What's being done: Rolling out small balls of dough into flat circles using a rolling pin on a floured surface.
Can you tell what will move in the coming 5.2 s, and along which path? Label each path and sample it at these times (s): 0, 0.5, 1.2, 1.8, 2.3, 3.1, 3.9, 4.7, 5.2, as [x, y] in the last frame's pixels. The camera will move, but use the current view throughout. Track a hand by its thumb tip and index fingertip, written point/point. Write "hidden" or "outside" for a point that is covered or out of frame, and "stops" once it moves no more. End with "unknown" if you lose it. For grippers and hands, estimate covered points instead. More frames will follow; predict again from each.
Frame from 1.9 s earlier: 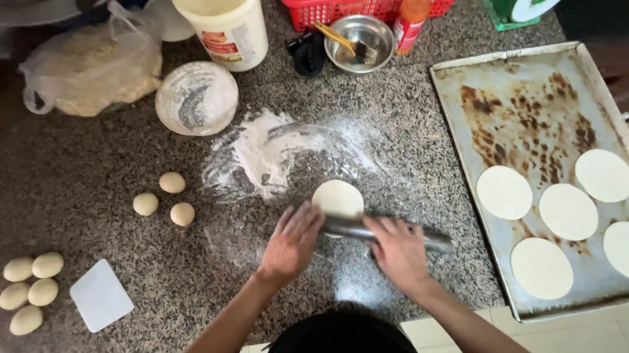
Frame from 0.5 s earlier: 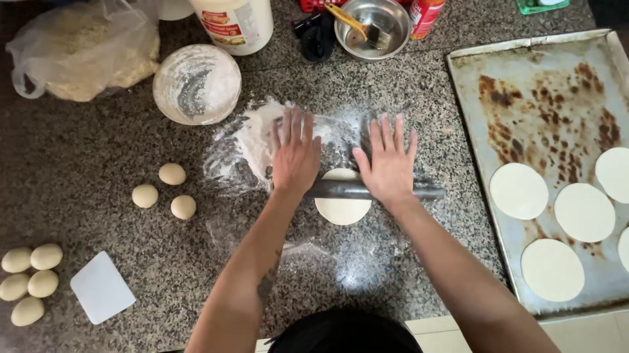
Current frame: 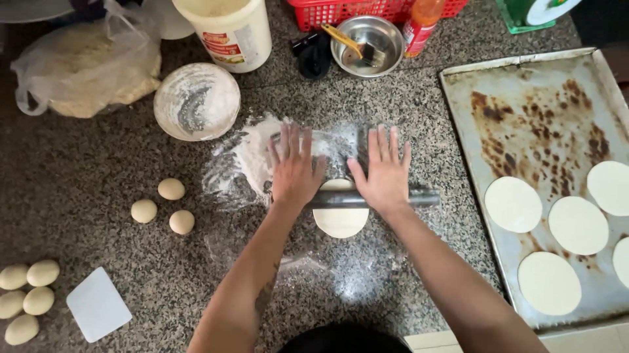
dark metal rolling pin: [356, 199] [361, 240] [415, 202] [363, 216] [366, 216] [412, 206] [365, 241] [364, 238] [423, 208]
flat dough circle: [340, 208] [340, 208] [356, 226] [351, 212] [351, 212] [349, 216] stops
left hand: [322, 154]/[308, 128] [322, 257]/[332, 232] [349, 214]/[341, 211] [333, 184]/[320, 156] [337, 199]/[331, 172] [336, 215]/[328, 190] [329, 241]/[322, 216] [313, 255]/[331, 221] [353, 201]/[339, 183]
right hand: [347, 161]/[371, 131] [371, 250]/[358, 223] [405, 212]/[421, 192] [355, 191]/[367, 164] [360, 199]/[372, 170] [409, 220]/[422, 200] [370, 254]/[364, 230] [358, 250]/[362, 220] [416, 224]/[431, 201]

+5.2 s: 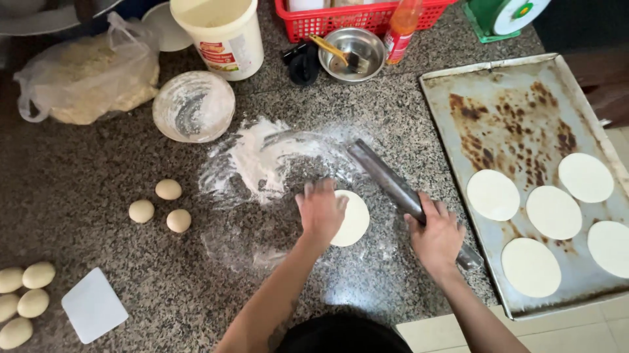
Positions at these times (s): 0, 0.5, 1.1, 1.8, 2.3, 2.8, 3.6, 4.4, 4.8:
dark metal rolling pin: [413, 203] [379, 209] [359, 200] [360, 228] [416, 200] [379, 206] [357, 224] [387, 220] [420, 202]
left hand: [348, 200]/[334, 185] [313, 217]/[310, 189] [331, 165]/[319, 142] [332, 246]/[336, 217] [348, 202]/[336, 180] [311, 224]/[309, 194] [331, 224]/[332, 202] [326, 218]/[322, 191] [361, 214]/[345, 208]
right hand: [407, 217]/[419, 196] [377, 225]/[380, 201] [355, 168]/[371, 142] [353, 236]/[361, 201] [412, 217]/[427, 196] [377, 217]/[381, 197] [354, 221]/[361, 194] [392, 229]/[390, 208] [411, 217]/[426, 197]

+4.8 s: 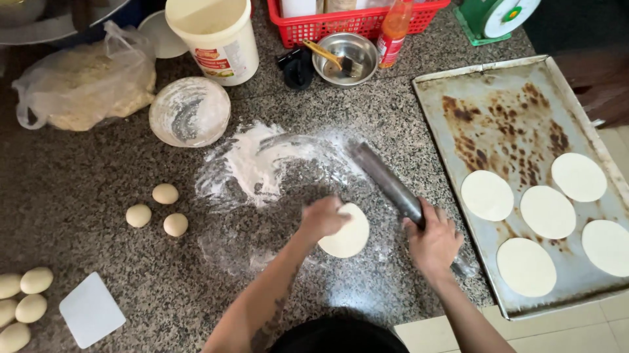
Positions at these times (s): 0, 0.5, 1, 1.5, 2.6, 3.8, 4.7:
dark metal rolling pin: [413, 207] [357, 233] [349, 212] [345, 212] [393, 198] [345, 207] [407, 203]
flat dough circle: [342, 229] [337, 217] [337, 217] [337, 217] [341, 219] [334, 212] [343, 226]
left hand: [355, 219]/[339, 214] [316, 237]/[311, 211] [318, 179]/[307, 159] [319, 183]/[307, 160] [323, 222]/[318, 217] [325, 183]/[312, 156] [360, 220]/[350, 214]
right hand: [404, 222]/[418, 202] [358, 247]/[356, 228] [350, 181]/[362, 160] [341, 185]/[356, 162] [390, 211]/[400, 191] [341, 181]/[356, 157] [401, 216]/[417, 198]

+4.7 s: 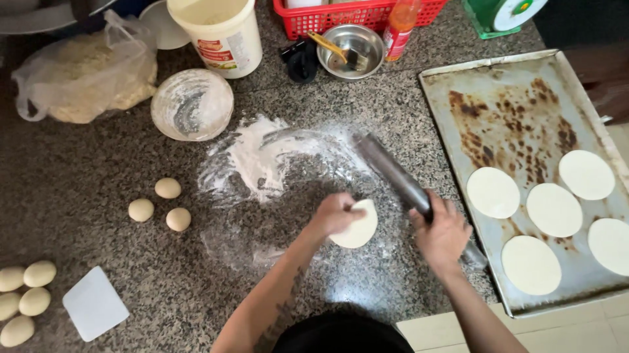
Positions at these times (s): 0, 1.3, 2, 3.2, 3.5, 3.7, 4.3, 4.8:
dark metal rolling pin: [420, 200] [360, 230] [357, 216] [300, 197] [293, 193] stops
flat dough circle: [353, 224] [343, 214] [343, 214] [346, 224] [357, 223] [394, 244] [479, 220] [532, 170]
left hand: [371, 217]/[360, 211] [335, 216]/[328, 193] [336, 195]/[323, 167] [345, 214]/[347, 184] [364, 220]/[364, 210] [414, 236]/[416, 225] [502, 196]/[481, 192] [548, 152]/[538, 146]
right hand: [412, 213]/[428, 195] [360, 214]/[368, 190] [354, 192]/[369, 168] [355, 212]/[356, 205] [385, 218]/[389, 208] [417, 223]/[394, 214] [502, 214]/[485, 206] [567, 164]/[554, 175]

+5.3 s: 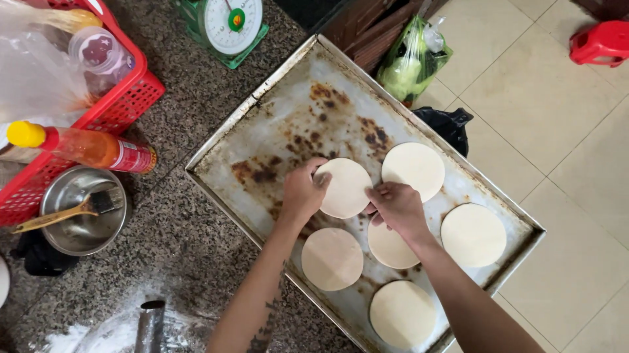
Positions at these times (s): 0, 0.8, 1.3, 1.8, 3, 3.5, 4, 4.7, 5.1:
dark metal rolling pin: [148, 339] [148, 339] [148, 339] [148, 339] [148, 339] [177, 348] [230, 294] [260, 282] [250, 288]
flat dough circle: [343, 187] [343, 203] [331, 194] stops
left hand: [330, 175]/[327, 162] [293, 284]/[282, 258] [350, 258]/[337, 222] [319, 294]/[303, 258] outside outside outside outside outside
right hand: [368, 194]/[370, 199] [318, 223]/[312, 188] [355, 244]/[349, 209] [352, 252]/[342, 219] outside outside outside outside/[245, 351] outside

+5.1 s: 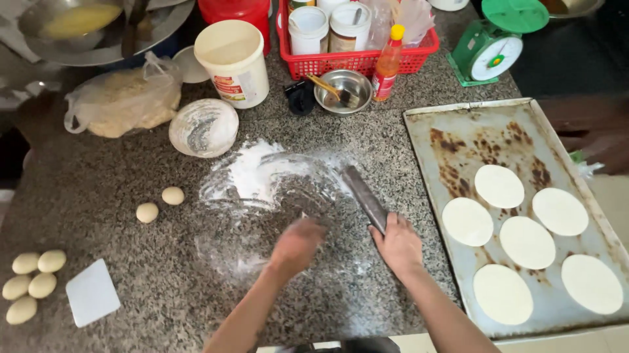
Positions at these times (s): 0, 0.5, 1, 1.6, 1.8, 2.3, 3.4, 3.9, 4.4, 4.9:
dark metal rolling pin: [379, 216] [376, 211] [388, 212] [394, 216] [394, 218] [394, 219] [393, 218] [397, 228] [346, 237] [341, 212]
small dough ball: [294, 220] [300, 232] [301, 222] [308, 226] [310, 228] [315, 231] [321, 228] [322, 223] stops
left hand: [319, 233]/[326, 241] [295, 204]/[308, 218] [298, 197]/[309, 212] [334, 204]/[324, 188] [346, 201]/[336, 184] [273, 153]/[256, 143] [331, 198]/[322, 192] [345, 198]/[336, 178] [318, 227]/[312, 209] [317, 174]/[306, 157]
right hand: [369, 229]/[389, 224] [367, 226]/[389, 225] [376, 226]/[398, 222] [377, 223]/[399, 218] [378, 221]/[399, 217] [379, 222]/[400, 218] [378, 222]/[400, 218] [382, 229]/[405, 222] [339, 244]/[341, 222] [324, 183]/[339, 163]

